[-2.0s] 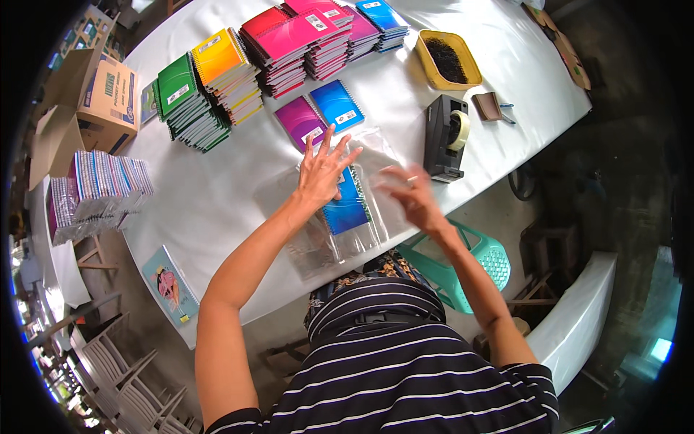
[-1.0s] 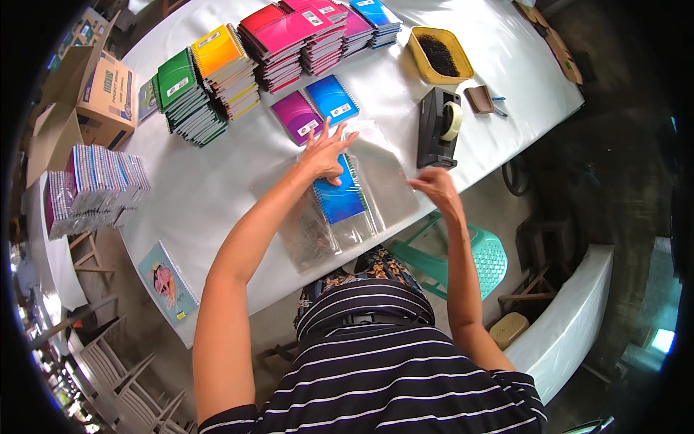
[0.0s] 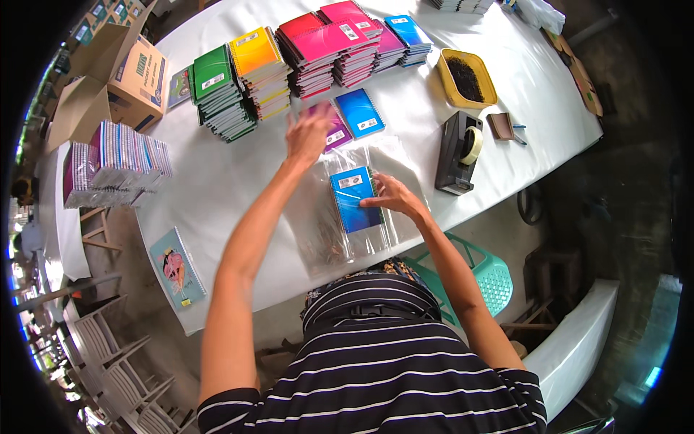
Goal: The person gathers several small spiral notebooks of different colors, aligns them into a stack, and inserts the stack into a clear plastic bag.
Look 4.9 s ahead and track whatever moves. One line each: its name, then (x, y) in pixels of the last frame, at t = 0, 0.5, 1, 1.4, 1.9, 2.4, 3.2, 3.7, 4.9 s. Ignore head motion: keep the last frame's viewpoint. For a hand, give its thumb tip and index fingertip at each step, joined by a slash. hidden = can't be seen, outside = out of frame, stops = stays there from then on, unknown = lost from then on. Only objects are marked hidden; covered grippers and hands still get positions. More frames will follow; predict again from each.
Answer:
stack of small spiral notebooks in clear plastic wrap: (356, 200) (351, 208) (342, 205) (342, 204) (341, 202) (345, 206) (345, 205) (344, 207) (353, 193)
left hand: (327, 137)/(331, 124) (344, 232)/(318, 191) (334, 229)/(327, 208) (339, 224)/(337, 204) (336, 204)/(335, 183) (331, 217)/(341, 189) (325, 225)/(345, 196) (327, 224)/(347, 196) (325, 224)/(295, 176)
right hand: (360, 205)/(371, 179) (360, 228)/(369, 179) (361, 229)/(359, 196) (352, 220)/(351, 200) (351, 201)/(353, 193) (356, 200)/(345, 194) (473, 187)/(469, 183) (361, 210)/(359, 220) (355, 220)/(366, 173)

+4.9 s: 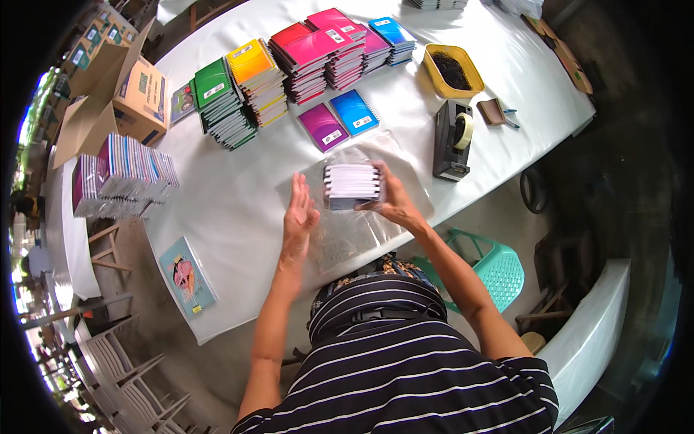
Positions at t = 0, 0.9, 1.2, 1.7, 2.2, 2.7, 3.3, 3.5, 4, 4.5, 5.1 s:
left hand: (326, 213)/(295, 173) (327, 221)/(320, 196) (338, 216)/(344, 195) (335, 216)/(340, 197) (339, 216)/(341, 192) (341, 211)/(344, 195) (340, 192)/(339, 165) (337, 194)/(345, 178) (329, 213)/(350, 183) stops
right hand: (357, 210)/(363, 164) (356, 217)/(358, 207) (355, 184)/(345, 166) (376, 212)/(365, 185) (368, 211)/(355, 190) (365, 208)/(354, 190) (355, 188)/(358, 178) (356, 187)/(355, 180) (383, 183)/(371, 178) (465, 160)/(461, 162) (354, 193)/(354, 208)

